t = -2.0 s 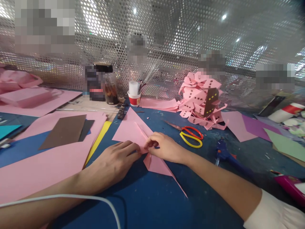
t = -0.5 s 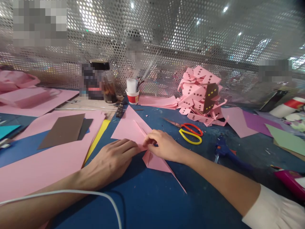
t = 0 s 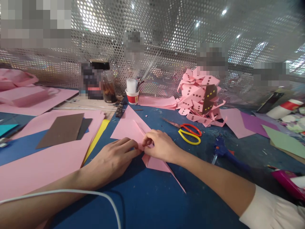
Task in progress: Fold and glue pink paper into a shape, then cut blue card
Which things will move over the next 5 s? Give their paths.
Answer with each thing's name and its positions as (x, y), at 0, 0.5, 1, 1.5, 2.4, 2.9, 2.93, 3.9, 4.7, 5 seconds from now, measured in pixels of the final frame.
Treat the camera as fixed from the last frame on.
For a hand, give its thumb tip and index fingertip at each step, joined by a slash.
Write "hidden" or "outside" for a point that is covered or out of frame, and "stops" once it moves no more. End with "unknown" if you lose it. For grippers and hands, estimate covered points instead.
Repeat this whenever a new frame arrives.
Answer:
left hand: (133, 153)/(140, 155) (135, 156)/(145, 155) (135, 158)/(145, 155) (134, 158)/(145, 156) (134, 163)/(146, 158) (135, 162)/(147, 157) (135, 162)/(147, 157) (133, 165)/(145, 158) (132, 167)/(145, 158) (132, 167)/(144, 158)

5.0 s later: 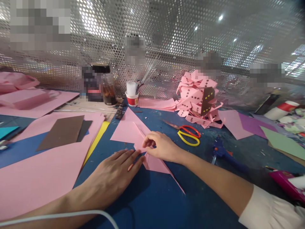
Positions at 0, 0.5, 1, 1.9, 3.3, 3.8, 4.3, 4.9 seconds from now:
left hand: (131, 169)/(144, 160) (131, 169)/(144, 159) (131, 171)/(144, 160) (132, 167)/(142, 161) (136, 163)/(141, 162) (135, 162)/(143, 158) (132, 159)/(143, 154) (131, 158)/(143, 154)
right hand: (146, 149)/(144, 148) (147, 153)/(144, 148) (150, 149)/(144, 148) (152, 143)/(150, 141) (148, 144)/(148, 142) (149, 142)/(146, 142) (149, 144)/(145, 144) (152, 141)/(149, 141)

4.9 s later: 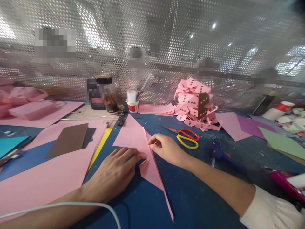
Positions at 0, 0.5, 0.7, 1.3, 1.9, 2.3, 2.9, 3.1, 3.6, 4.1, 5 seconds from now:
folded pink paper shape: (150, 160) (148, 160) (149, 160) (149, 159) (147, 157) (143, 154) (133, 135) (134, 137) (138, 141) (138, 145) (142, 153)
left hand: (133, 162)/(144, 158) (133, 161)/(143, 156) (134, 161)/(142, 157) (134, 160)/(142, 156) (134, 161)/(143, 153) (130, 158)/(137, 157) (130, 142)/(128, 138) (131, 139)/(129, 138) (130, 138)/(132, 138) (130, 138)/(130, 141) (135, 144)/(133, 150)
right hand: (152, 145)/(149, 146) (151, 143)/(150, 142) (151, 142)/(151, 141) (155, 147)/(145, 149) (151, 143)/(146, 139) (152, 145)/(144, 141) (150, 137)/(148, 139) (151, 136)/(149, 138) (152, 139)/(151, 143) (152, 141)/(151, 146) (146, 151)/(146, 153)

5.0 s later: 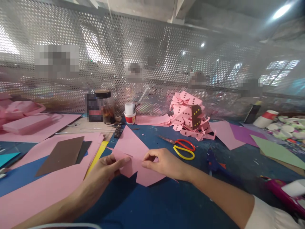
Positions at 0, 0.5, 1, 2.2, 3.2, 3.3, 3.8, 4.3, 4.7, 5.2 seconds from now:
folded pink paper shape: (139, 166) (140, 170) (141, 170) (135, 157) (138, 160) (137, 160) (140, 165) (143, 167) stops
left hand: (132, 157)/(130, 164) (130, 157)/(129, 165) (131, 156)/(130, 165) (131, 158)/(134, 160) (133, 158)/(127, 162) (133, 158)/(127, 161) (134, 160)/(129, 161) (131, 162)/(131, 151) (134, 184)/(143, 183) (134, 187)/(143, 188)
right hand: (142, 165)/(143, 166) (141, 166)/(141, 167) (141, 165)/(141, 164) (143, 165)/(139, 164) (144, 158)/(143, 153) (147, 154)/(145, 148) (148, 183)/(142, 179) (145, 186)/(144, 185) (144, 189)/(144, 184) (144, 189)/(143, 186)

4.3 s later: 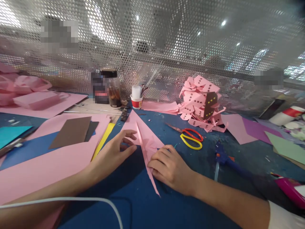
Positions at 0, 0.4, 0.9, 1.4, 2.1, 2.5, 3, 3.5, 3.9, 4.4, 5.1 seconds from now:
left hand: (137, 145)/(137, 135) (140, 166)/(149, 166) (140, 168)/(148, 171) (140, 168)/(147, 172) (140, 168)/(147, 173) (140, 167)/(146, 172) (139, 165)/(149, 163) (138, 165)/(148, 163) stops
right hand: (151, 169)/(149, 167) (150, 171)/(149, 167) (150, 172)/(149, 169) (149, 169)/(150, 168) (146, 165)/(149, 166) (146, 165)/(150, 165) (146, 162)/(149, 164) (150, 156)/(151, 163) (150, 158)/(150, 161) (150, 158)/(149, 161) (148, 163)/(150, 163)

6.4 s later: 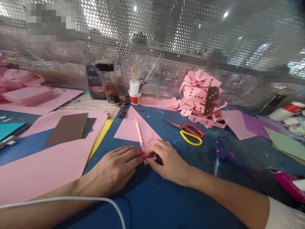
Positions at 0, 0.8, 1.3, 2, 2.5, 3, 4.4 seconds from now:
right hand: (149, 159)/(149, 159) (149, 160)/(149, 158) (149, 161)/(148, 157) (151, 165)/(147, 166) (151, 167)/(148, 169) (152, 162)/(149, 163) (153, 162)/(149, 160)

